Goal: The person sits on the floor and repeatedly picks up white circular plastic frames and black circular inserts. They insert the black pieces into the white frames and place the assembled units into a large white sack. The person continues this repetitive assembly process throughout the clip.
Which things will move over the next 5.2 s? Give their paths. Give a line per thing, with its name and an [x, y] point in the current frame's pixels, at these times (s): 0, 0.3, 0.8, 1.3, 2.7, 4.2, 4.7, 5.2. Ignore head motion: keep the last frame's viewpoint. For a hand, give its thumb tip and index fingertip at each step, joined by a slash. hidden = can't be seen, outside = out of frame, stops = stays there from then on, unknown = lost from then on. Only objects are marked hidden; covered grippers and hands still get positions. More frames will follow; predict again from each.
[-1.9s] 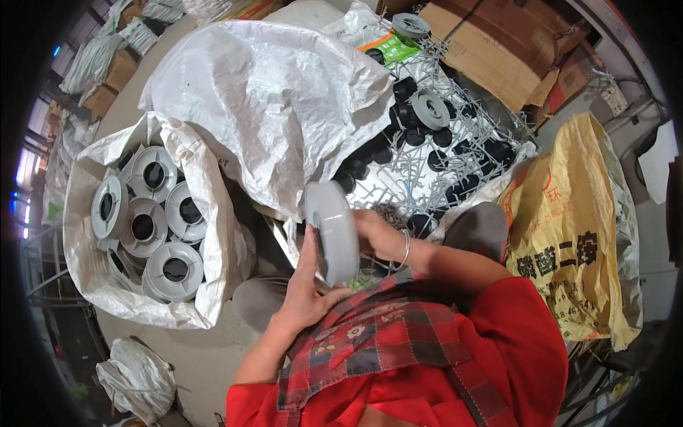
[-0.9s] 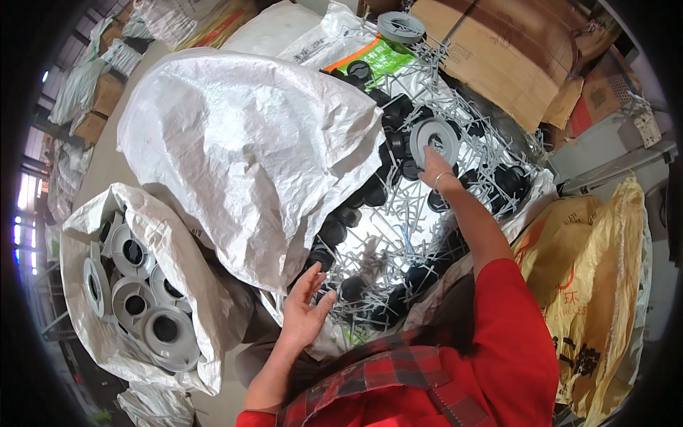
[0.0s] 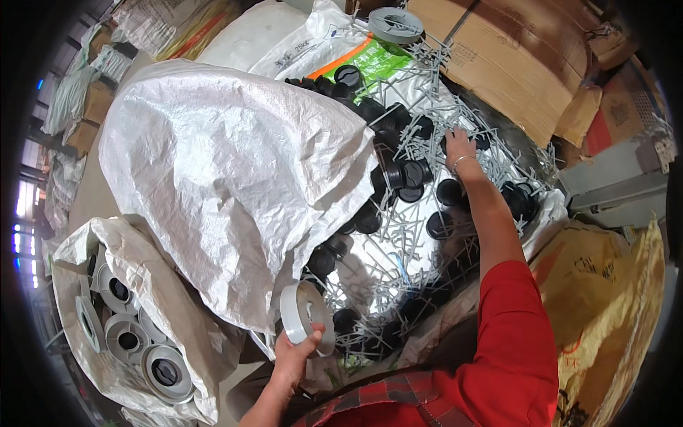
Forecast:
grey-white round plastic frame: [307, 317] [308, 311] [299, 303] [298, 329] [293, 337] [288, 333] [273, 333] [279, 325]
right hand: [449, 155]/[447, 133] [454, 172]/[455, 158] [417, 137]/[415, 116] [425, 215]/[421, 202] [417, 216]/[424, 199] [399, 264]/[401, 247] [413, 193]/[413, 188] [415, 203]/[416, 201]

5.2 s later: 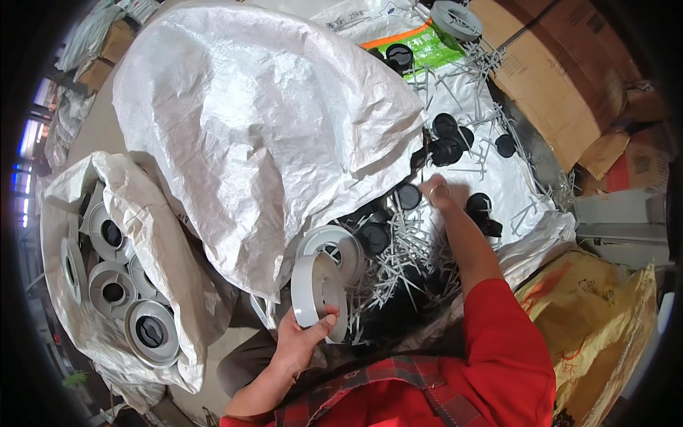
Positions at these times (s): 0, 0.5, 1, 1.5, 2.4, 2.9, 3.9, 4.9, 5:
grey-white round plastic frame: [319, 296] [306, 328] [305, 347] [294, 323] [238, 373] [236, 348] [235, 360] [245, 342] [243, 341]
small handful of grey plastic sprues: hidden [458, 208] [565, 419] hidden hidden hidden hidden hidden hidden
left hand: [334, 317]/[332, 305] [320, 318]/[316, 303] [283, 309]/[291, 295] [287, 289]/[295, 271] [247, 326]/[259, 309] [272, 316]/[279, 304] [256, 320]/[270, 314] [265, 325]/[270, 306] [264, 324]/[268, 305]
right hand: [429, 193]/[430, 191] [441, 199]/[443, 201] outside unknown

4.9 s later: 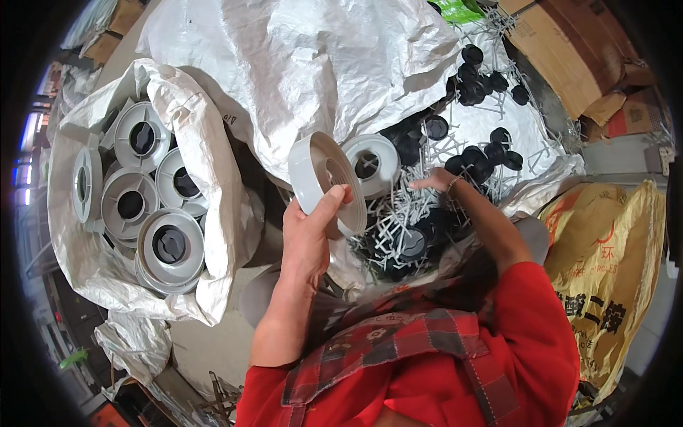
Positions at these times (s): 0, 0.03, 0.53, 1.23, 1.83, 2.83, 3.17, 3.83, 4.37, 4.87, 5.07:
grey-white round plastic frame: [328, 184] [325, 184] [320, 191] [364, 216] stops
bunch of grey plastic sprues: [406, 210] [406, 210] [400, 215] [406, 215] [409, 213] [468, 143] [536, 63] [632, 292] hidden hidden hidden
left hand: [335, 189]/[335, 180] [334, 190]/[332, 180] [339, 191]/[335, 183] [390, 234]/[373, 221] [405, 249]/[377, 212] [456, 167]/[444, 123] [546, 125]/[535, 71] [663, 286]/[667, 219] [373, 155]/[371, 145] [351, 162]/[349, 151] [359, 165]/[354, 157]
right hand: [412, 187]/[429, 178] [410, 190]/[427, 181] [405, 197]/[416, 188] [394, 185]/[398, 186] [399, 195]/[399, 194] [446, 102]/[444, 104] [516, 4]/[497, 18] unknown

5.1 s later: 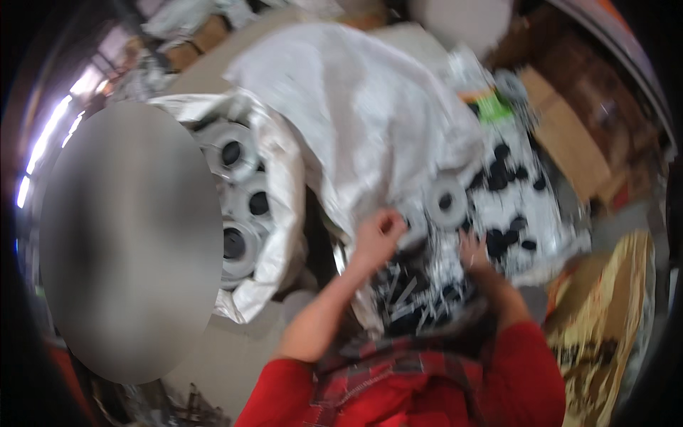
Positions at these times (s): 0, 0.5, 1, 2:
right hand: [460, 259]/[454, 240] [479, 266]/[487, 260] [456, 259]/[455, 255] [408, 251]/[420, 248]

